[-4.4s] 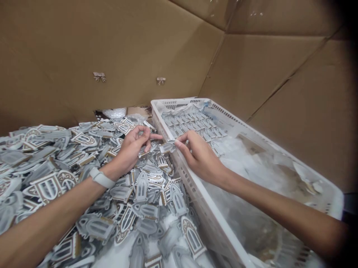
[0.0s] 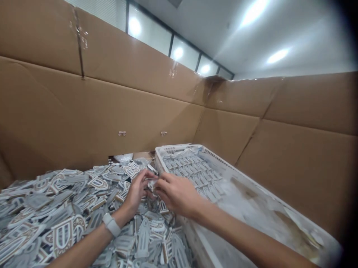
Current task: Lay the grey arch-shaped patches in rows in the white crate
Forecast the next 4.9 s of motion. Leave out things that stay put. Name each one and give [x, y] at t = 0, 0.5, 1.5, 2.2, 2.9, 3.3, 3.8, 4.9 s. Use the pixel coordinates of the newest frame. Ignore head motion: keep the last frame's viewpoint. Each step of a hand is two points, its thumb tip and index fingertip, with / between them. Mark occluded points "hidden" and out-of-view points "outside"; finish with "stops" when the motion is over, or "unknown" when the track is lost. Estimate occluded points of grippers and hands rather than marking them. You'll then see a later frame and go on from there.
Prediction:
grey arch-shaped patch: [152, 184] [228, 179] [218, 172] hidden hidden hidden hidden hidden
grey arch-shaped patch: hidden hidden hidden [159, 189] [157, 167] [206, 174] [214, 175] [230, 187]
left hand: [148, 169]/[152, 174] [150, 169]/[152, 174] [155, 173]/[154, 176] [164, 192]/[161, 192] [165, 169]/[157, 162] [210, 176]/[206, 173] [204, 179]/[203, 172] [202, 178]/[199, 177]
right hand: [158, 189]/[159, 187] [229, 180]/[228, 181] [221, 174]/[215, 175] [211, 181]/[205, 181] [209, 186]/[203, 183] [214, 169]/[204, 170] [215, 174]/[215, 177] [233, 185]/[231, 183]

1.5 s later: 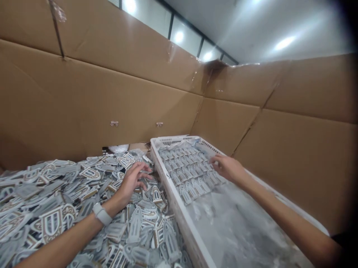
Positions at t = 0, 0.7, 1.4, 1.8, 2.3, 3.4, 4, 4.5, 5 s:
grey arch-shaped patch: hidden [153, 180] [150, 159] [200, 166] [209, 166] [224, 178] [225, 178] [225, 179] hidden
left hand: [147, 164]/[147, 168] [157, 184]/[155, 183] [158, 161]/[151, 154] [203, 168]/[199, 164] [198, 171]/[197, 164] [196, 170]/[194, 169] [197, 170]/[194, 170] [196, 171]/[192, 171] [191, 173]/[189, 172]
right hand: [215, 166]/[210, 166] [205, 172]/[199, 173] [202, 177]/[197, 175] [208, 161]/[198, 162] [209, 166]/[210, 169] [228, 176]/[226, 174] [229, 180]/[225, 176] [230, 180]/[225, 177] [205, 177]/[204, 172]

